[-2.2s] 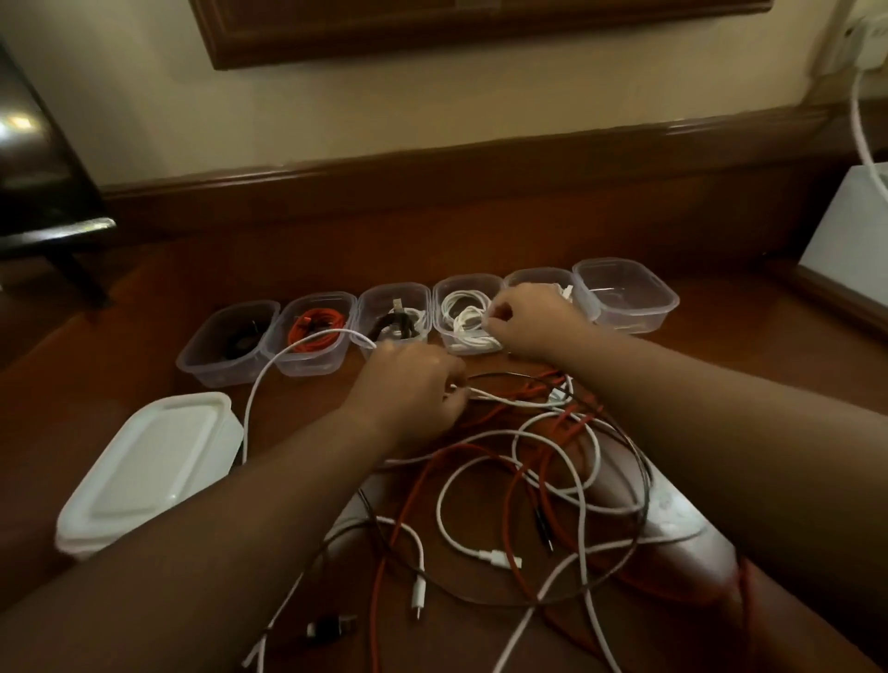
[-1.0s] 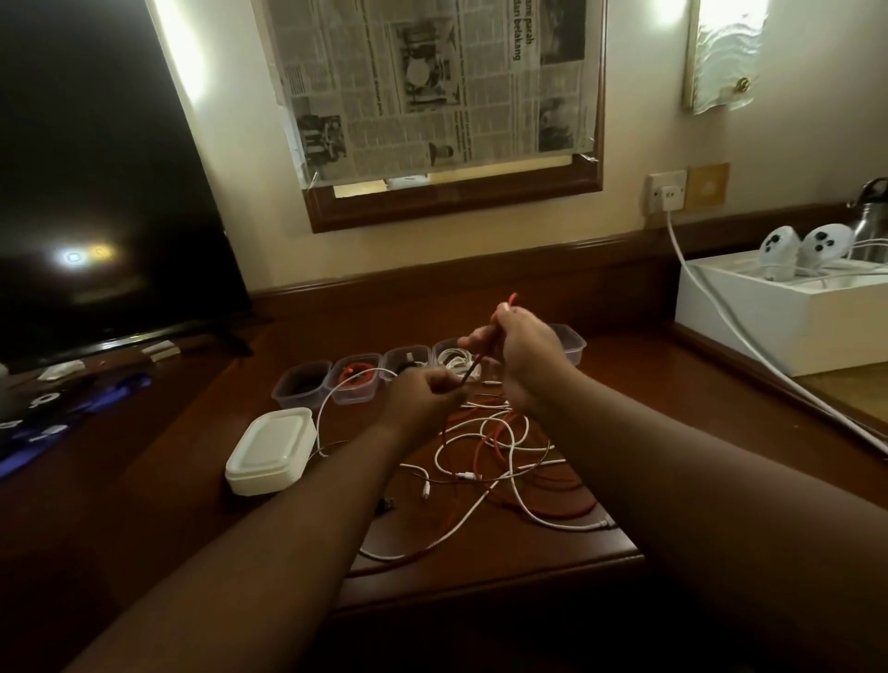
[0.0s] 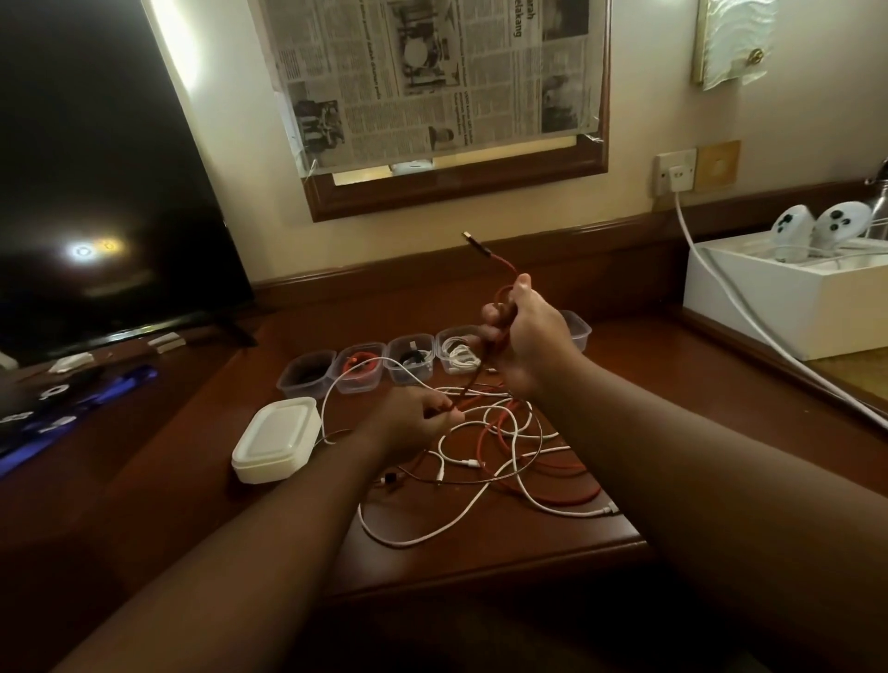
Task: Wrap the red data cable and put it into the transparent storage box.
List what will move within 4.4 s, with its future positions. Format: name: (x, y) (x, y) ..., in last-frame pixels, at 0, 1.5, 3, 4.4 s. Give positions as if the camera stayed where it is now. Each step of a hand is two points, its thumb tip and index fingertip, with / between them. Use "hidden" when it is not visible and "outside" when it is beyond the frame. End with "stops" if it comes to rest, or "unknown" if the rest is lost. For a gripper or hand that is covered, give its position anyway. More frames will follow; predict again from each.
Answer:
long red data cable: (491, 347) (482, 339) (534, 323) (506, 341)
left hand: (460, 415)/(454, 423) (420, 399)/(419, 403) (467, 344)/(472, 359) (458, 347)/(470, 359)
right hand: (519, 277)/(493, 294) (472, 277)/(459, 294) (526, 282)/(525, 296) (491, 311)/(498, 310)

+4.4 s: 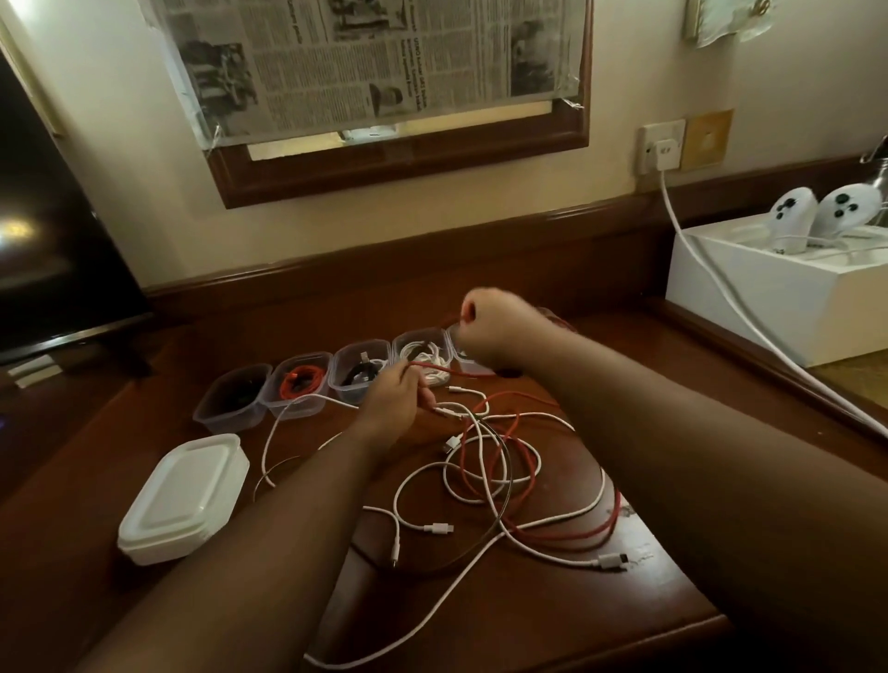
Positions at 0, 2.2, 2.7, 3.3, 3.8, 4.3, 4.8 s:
long red data cable: (475, 364) (480, 287) (494, 294) (461, 306) (480, 270) (497, 235) (486, 305)
left hand: (415, 369)/(431, 383) (420, 303)/(432, 328) (412, 326)/(426, 349) (428, 274)/(442, 241) (429, 303)/(458, 316) (477, 377)/(482, 390) (410, 266)/(424, 284)
right hand: (455, 330)/(462, 327) (471, 257)/(471, 279) (500, 216)/(493, 242) unknown

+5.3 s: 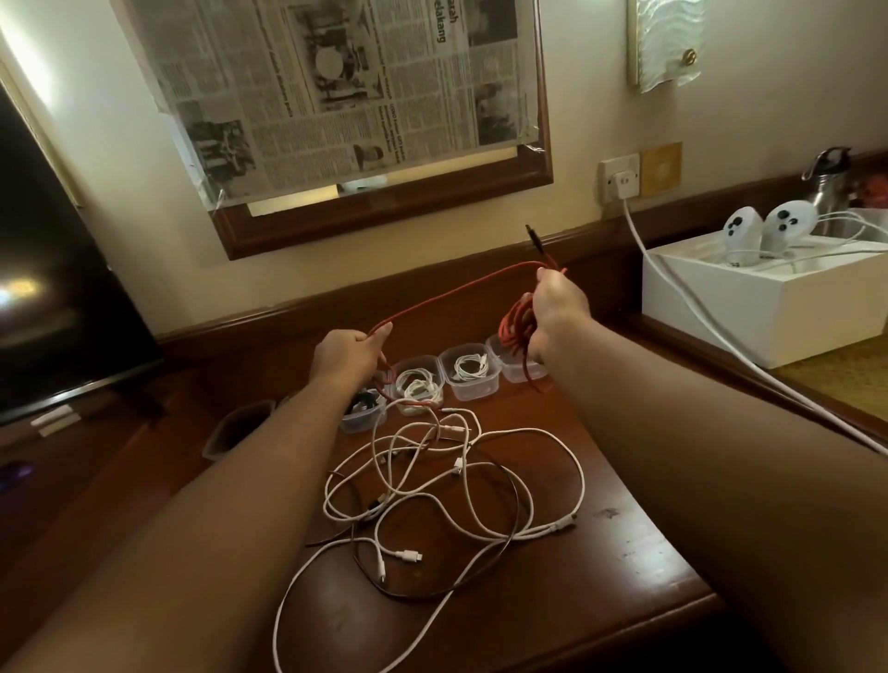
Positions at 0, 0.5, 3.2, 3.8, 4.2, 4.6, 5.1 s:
long red data cable: (519, 319) (456, 312) (459, 314) (450, 553) (400, 533) (393, 476) (378, 506)
left hand: (385, 319)/(383, 359) (431, 311)/(441, 305) (401, 269)/(417, 279) (395, 333)/(410, 367) (363, 396)/(405, 378) (357, 382)/(402, 367) (368, 405)/(392, 400)

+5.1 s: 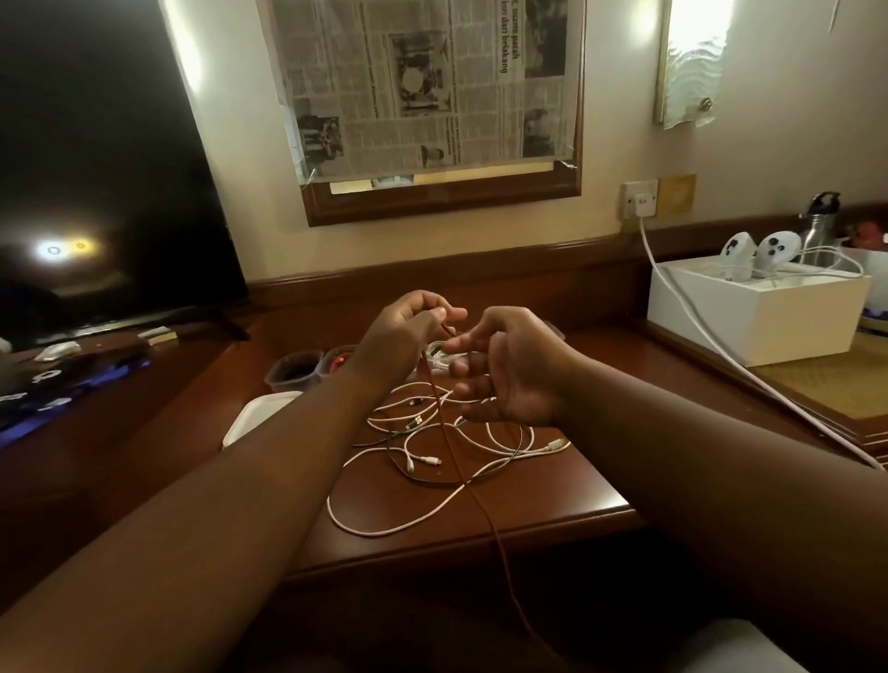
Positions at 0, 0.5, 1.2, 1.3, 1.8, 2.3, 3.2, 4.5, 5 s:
long red data cable: (437, 375) (431, 359) (421, 392) (435, 377) (479, 305) (477, 318) (499, 306) (467, 341) (462, 377)
left hand: (435, 313)/(450, 314) (444, 302)/(452, 313) (448, 363)/(451, 374) (448, 350)/(453, 363) (475, 355)/(490, 371) (457, 334)/(468, 339) (475, 375)/(488, 379) (444, 346)/(450, 356) (457, 367)/(442, 362)
right hand: (466, 344)/(441, 355) (440, 357)/(451, 385) (458, 352)/(464, 371) (448, 353)/(468, 392) (462, 279)/(458, 296) (487, 258)/(476, 295) (521, 257)/(484, 292) (479, 268)/(459, 341) (442, 320)/(449, 402)

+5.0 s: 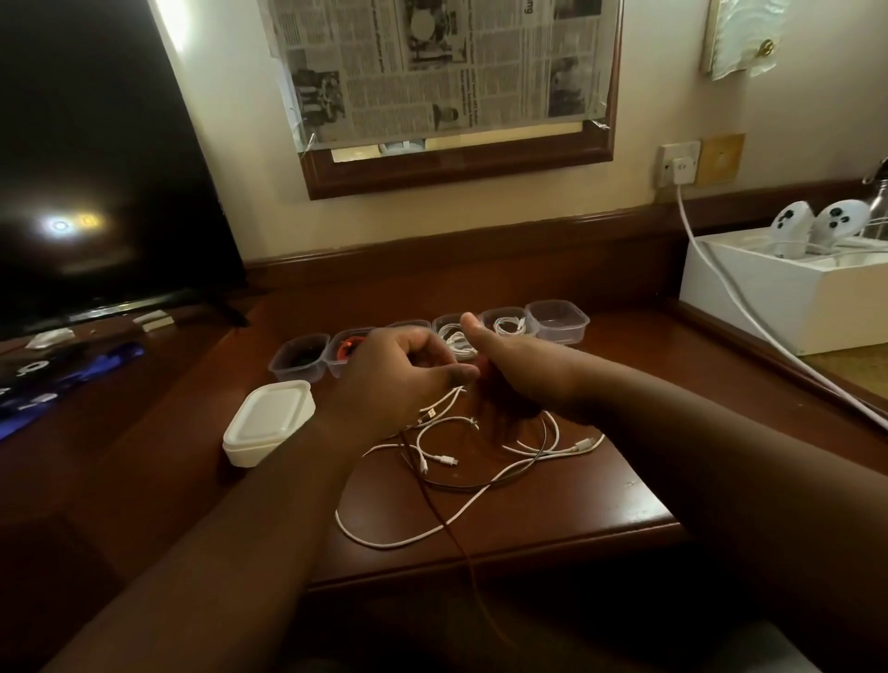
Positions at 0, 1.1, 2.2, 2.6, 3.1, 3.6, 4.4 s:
long red data cable: (486, 382) (509, 301) (509, 337) (500, 307) (526, 273) (494, 365) (496, 378)
left hand: (480, 370)/(461, 364) (480, 345)/(495, 348) (462, 334)/(481, 342) (478, 340)/(484, 345) (489, 353)/(507, 361) (447, 328)/(447, 334) (472, 338)/(495, 313)
right hand: (462, 313)/(470, 408) (550, 217)/(500, 255) (534, 235)/(462, 317) (452, 318)/(466, 354) (579, 196)/(484, 245) (484, 291)/(447, 370) (466, 327)/(452, 343)

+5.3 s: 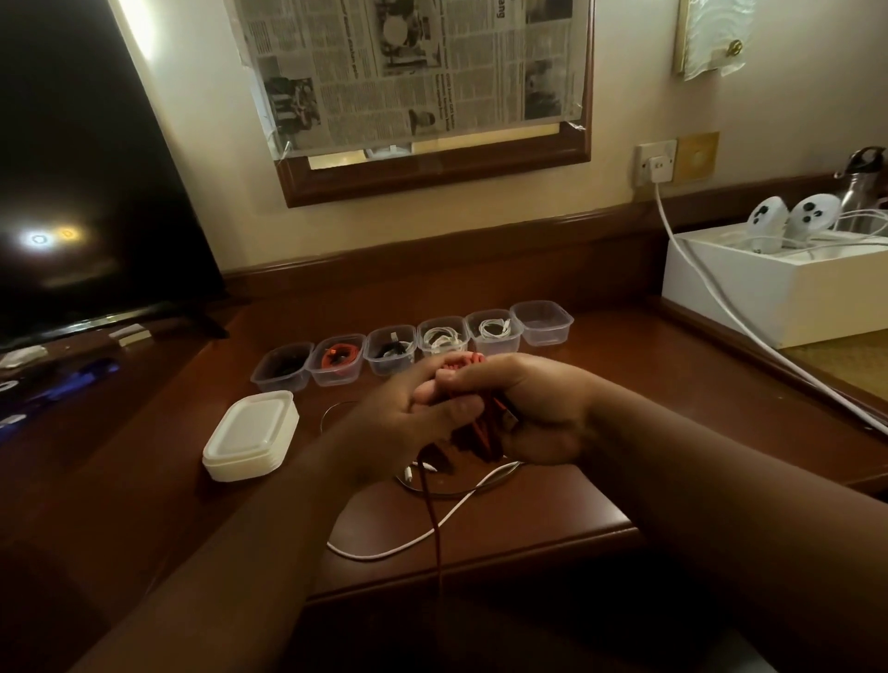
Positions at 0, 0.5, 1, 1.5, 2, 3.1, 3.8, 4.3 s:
long red data cable: (480, 409) (481, 414) (468, 340) (475, 378) (471, 351) (463, 375) (474, 356) (482, 357)
left hand: (480, 398)/(482, 352) (473, 359)/(476, 382) (476, 388)/(477, 398) (458, 346)/(449, 363) (464, 380)/(459, 381) (427, 332)/(459, 353) (463, 323)/(476, 324) (453, 349)/(466, 342)
right hand: (436, 377)/(413, 396) (445, 345)/(438, 401) (433, 368)/(438, 367) (457, 305)/(448, 380) (426, 350)/(448, 395) (434, 331)/(456, 361) (468, 328)/(460, 340) (489, 323)/(475, 349)

